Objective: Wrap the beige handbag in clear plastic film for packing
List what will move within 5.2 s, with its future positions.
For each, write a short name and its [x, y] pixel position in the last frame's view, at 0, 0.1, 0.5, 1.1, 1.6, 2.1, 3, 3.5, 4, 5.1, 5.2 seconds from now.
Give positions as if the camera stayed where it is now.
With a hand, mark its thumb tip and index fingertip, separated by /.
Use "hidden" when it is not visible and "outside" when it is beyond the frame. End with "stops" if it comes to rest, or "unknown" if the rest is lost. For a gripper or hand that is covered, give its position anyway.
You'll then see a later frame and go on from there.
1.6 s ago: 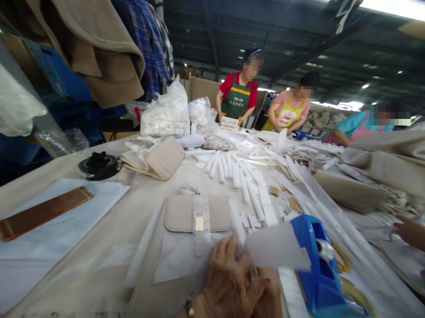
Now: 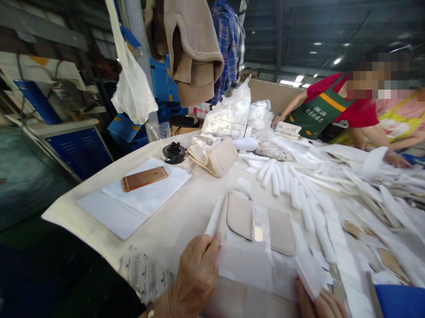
translucent plastic film strip: [256, 265] [261, 266] [263, 268] [266, 269] [275, 263] [275, 258] [271, 260] [263, 266] [265, 265] [262, 256] [259, 255]
left hand: [210, 251]/[221, 238] [220, 251]/[229, 239] [234, 259]/[241, 264] [237, 258]/[247, 271] [253, 257]/[263, 270] [256, 262]/[263, 273] [257, 262]/[263, 273] [245, 245]/[247, 248] [250, 256]/[244, 259] [256, 244]/[251, 250] [254, 243]/[251, 250]

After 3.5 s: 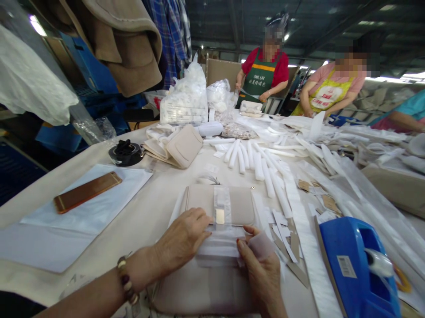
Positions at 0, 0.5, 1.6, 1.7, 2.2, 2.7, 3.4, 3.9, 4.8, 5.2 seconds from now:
translucent plastic film strip: [224, 245] [227, 243] [220, 237] [217, 237] [216, 234] [215, 229] [207, 230] [216, 235] [230, 241] [229, 242]
left hand: [206, 231]/[208, 234] [214, 239]/[208, 244] [210, 229]/[206, 236] [207, 228]/[207, 235] [207, 226]/[203, 232] [206, 226]/[197, 232] [205, 220]/[197, 226] [207, 221]/[200, 226] [222, 239]/[215, 249] [222, 239]/[216, 248]
right hand: [240, 240]/[244, 230] [240, 241]/[243, 231] [208, 241]/[206, 218] [209, 240]/[209, 217] [214, 244]/[211, 220] [208, 243]/[202, 233] [201, 245]/[194, 237] [191, 247]/[184, 248] [188, 256]/[184, 255] [183, 265]/[174, 254]

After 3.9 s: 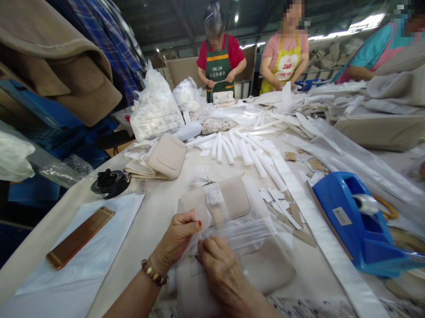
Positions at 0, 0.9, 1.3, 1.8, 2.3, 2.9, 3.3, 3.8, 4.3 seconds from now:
translucent plastic film strip: [219, 234] [235, 234] [236, 235] [237, 234] [236, 237] [237, 234] [237, 234] [235, 235] [235, 239]
left hand: [205, 225]/[201, 231] [227, 235]/[223, 247] [227, 234]/[225, 245] [227, 238]/[225, 249] [228, 239]/[227, 249] [224, 235]/[229, 247] [232, 248]/[238, 246] [235, 258]/[242, 242] [241, 265]/[242, 246]
right hand: [200, 254]/[195, 257] [199, 264]/[195, 263] [199, 273]/[187, 266] [256, 240]/[255, 229] [245, 237]/[251, 236] [247, 229]/[254, 236] stops

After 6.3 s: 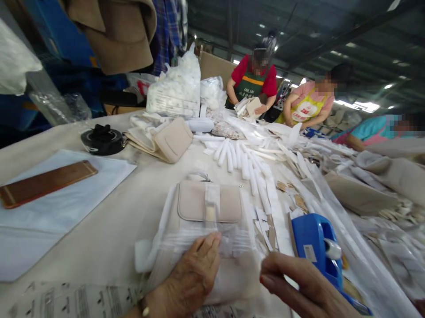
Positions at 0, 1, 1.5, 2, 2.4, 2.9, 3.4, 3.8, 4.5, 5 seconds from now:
piece of clear tape: hidden hidden hidden hidden [370, 288] outside [276, 270] [224, 240] [227, 241] [230, 243]

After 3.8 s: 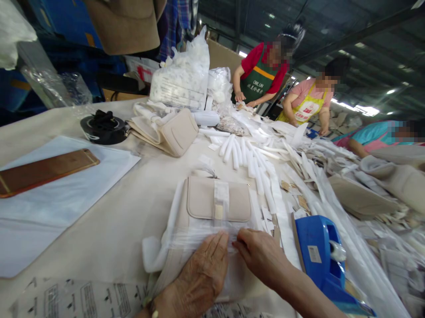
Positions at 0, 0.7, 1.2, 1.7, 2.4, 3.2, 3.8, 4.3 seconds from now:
translucent plastic film strip: [212, 237] [212, 237] [211, 235] [209, 235] [234, 237] [242, 238] [232, 244] [215, 239]
left hand: [219, 264]/[229, 246] [215, 263]/[231, 245] [217, 261]/[230, 244] [216, 258]/[237, 245] [281, 231]/[278, 231] [268, 226]/[272, 228] [274, 227]/[274, 228] [151, 245]/[147, 256]
right hand: [237, 241]/[240, 249] [243, 244]/[242, 243] [249, 243]/[261, 237] [285, 263]/[274, 265] [269, 257]/[263, 248] [255, 240]/[249, 236] [256, 266]/[255, 246] [257, 254]/[254, 242]

